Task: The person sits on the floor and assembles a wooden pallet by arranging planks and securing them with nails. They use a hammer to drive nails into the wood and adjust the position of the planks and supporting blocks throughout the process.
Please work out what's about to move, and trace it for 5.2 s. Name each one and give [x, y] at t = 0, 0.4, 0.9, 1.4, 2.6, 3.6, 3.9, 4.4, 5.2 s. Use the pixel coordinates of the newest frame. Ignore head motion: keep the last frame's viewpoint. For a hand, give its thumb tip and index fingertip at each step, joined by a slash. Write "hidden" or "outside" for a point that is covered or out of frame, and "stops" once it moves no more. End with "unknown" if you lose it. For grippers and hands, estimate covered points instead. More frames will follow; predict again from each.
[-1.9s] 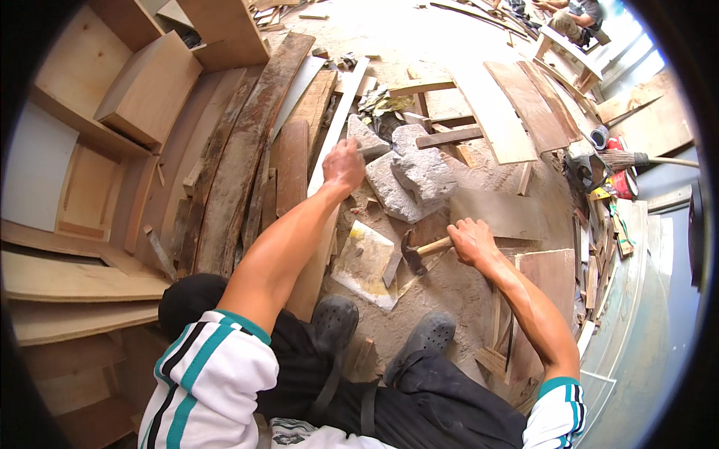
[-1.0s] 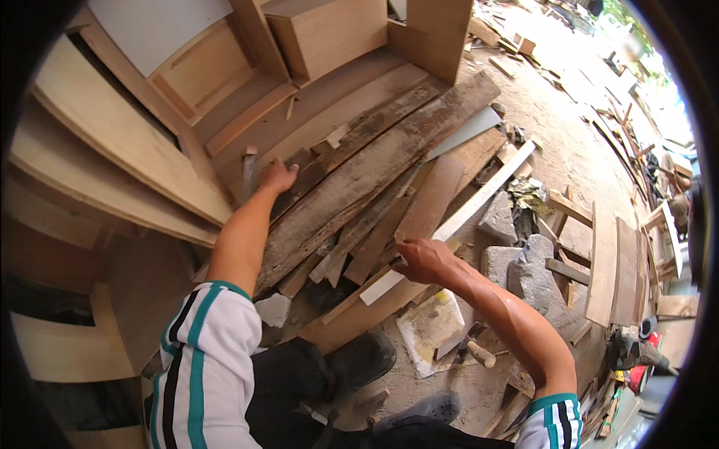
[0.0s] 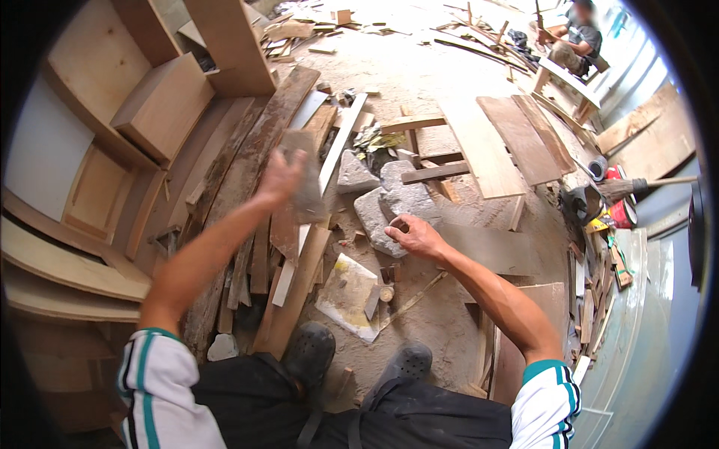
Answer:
short brown wooden block: [303, 176] [390, 195] [395, 197] [398, 207] [413, 193] [414, 195] [414, 196] [420, 201] [411, 201]
left hand: [302, 152]/[279, 150] [387, 179]/[366, 176] [393, 182]/[367, 167] [410, 186]/[402, 173] [408, 188]/[403, 172] [405, 180]/[399, 187] [407, 180]/[397, 191] [412, 180]/[408, 169] [404, 180]/[401, 166]
right hand: [386, 231]/[391, 230] [413, 236]/[422, 228] [391, 233]/[417, 205] [390, 232]/[414, 211] [406, 221]/[433, 205] [405, 230]/[438, 214] [407, 229]/[437, 212] [409, 231]/[437, 210] [518, 255]/[524, 256]

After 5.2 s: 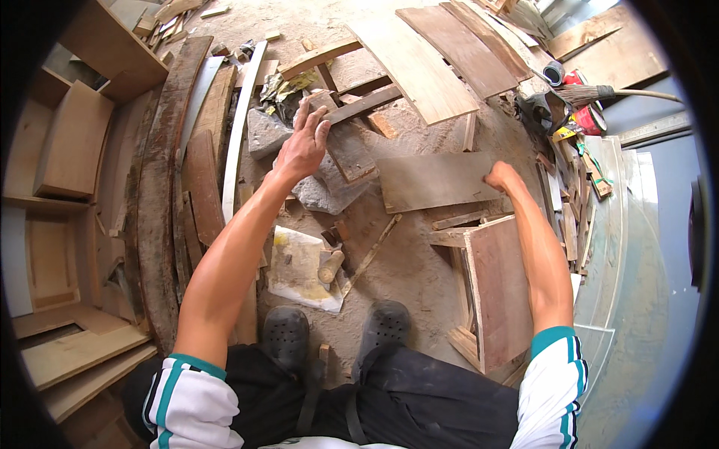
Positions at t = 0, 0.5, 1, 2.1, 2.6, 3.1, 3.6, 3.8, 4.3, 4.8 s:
grey-beige plywood plank: [438, 181] [445, 180] [454, 193] [328, 77] [336, 82] [350, 85] [340, 84] [347, 87] [349, 88] [353, 88]
left hand: [328, 122]/[323, 106] [336, 121]/[330, 106] [334, 123]/[320, 105] [236, 75]/[285, 85] [338, 90]/[329, 78] [346, 108]/[319, 91] [338, 114]/[318, 100] [341, 111]/[320, 99] [339, 112]/[319, 100] [338, 75]/[314, 61]
right hand: [488, 179]/[495, 179] [496, 187]/[496, 184] [516, 179]/[520, 189] [420, 83]/[422, 100] [379, 95]/[387, 93] [405, 145]/[423, 151] [407, 140]/[412, 138] [411, 141]/[417, 137] [411, 140]/[407, 144] [408, 140]/[407, 144]

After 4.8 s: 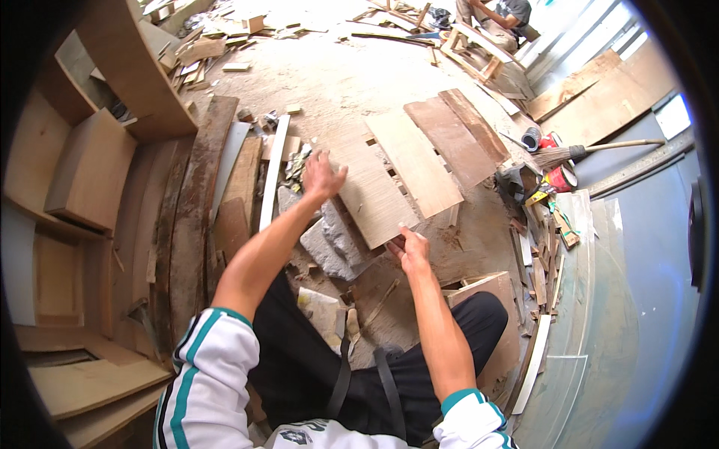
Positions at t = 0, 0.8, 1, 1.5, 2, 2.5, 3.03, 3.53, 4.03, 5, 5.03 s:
claw hammer with wooden handle: [352, 319] [352, 319] [352, 319] [352, 319] [352, 319] [352, 319] [352, 319] [352, 319] [352, 319] [367, 311] [373, 308]
left hand: [349, 168]/[328, 152] [346, 126]/[332, 134] [346, 125]/[332, 134] [344, 125]/[330, 132] [341, 124]/[323, 127] [336, 123]/[320, 127] [341, 124]/[324, 129] [342, 122]/[327, 128] [347, 124]/[339, 120] [357, 170]/[333, 179] [357, 171]/[333, 179]
right hand: [402, 225]/[400, 227] [402, 225]/[399, 231] [400, 226]/[400, 234] [399, 224]/[397, 232] [395, 224]/[393, 235] [392, 221]/[391, 233] [397, 225]/[396, 234] [400, 226]/[400, 236] [404, 229]/[406, 237] [387, 322]/[386, 314] [392, 319]/[389, 308]

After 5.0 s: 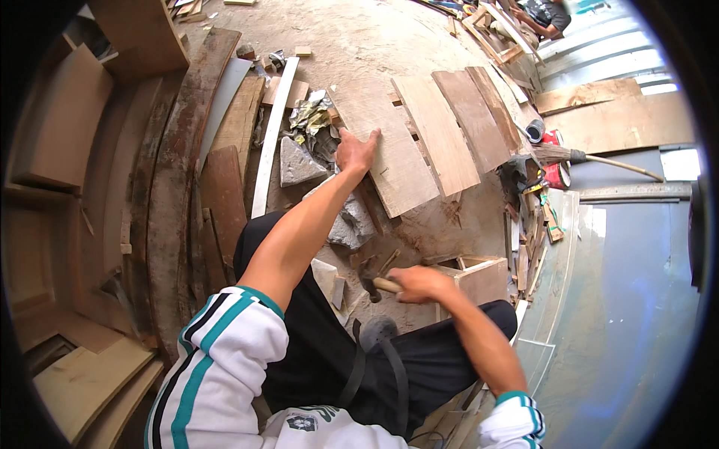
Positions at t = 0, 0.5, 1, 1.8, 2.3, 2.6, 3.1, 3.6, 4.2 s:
claw hammer with wooden handle: [383, 284] [413, 196] [410, 183] [412, 189] [444, 170] [448, 176] [459, 177] [453, 170] [445, 175]
grey-beige plywood plank: [385, 152] [380, 139] [371, 125] [379, 135] [383, 152] [385, 155] stops
left hand: [378, 131]/[346, 135] [387, 136]/[346, 137] [386, 136]/[346, 138] [382, 126]/[368, 100] [391, 129]/[367, 106] [389, 130]/[365, 97] unknown
right hand: [400, 296]/[396, 283] [433, 196]/[445, 192] [419, 180]/[431, 173] [396, 156]/[408, 166] [420, 167]/[430, 194] [415, 184]/[429, 206] [414, 191]/[436, 210] [424, 156]/[421, 182] [412, 179]/[412, 192]

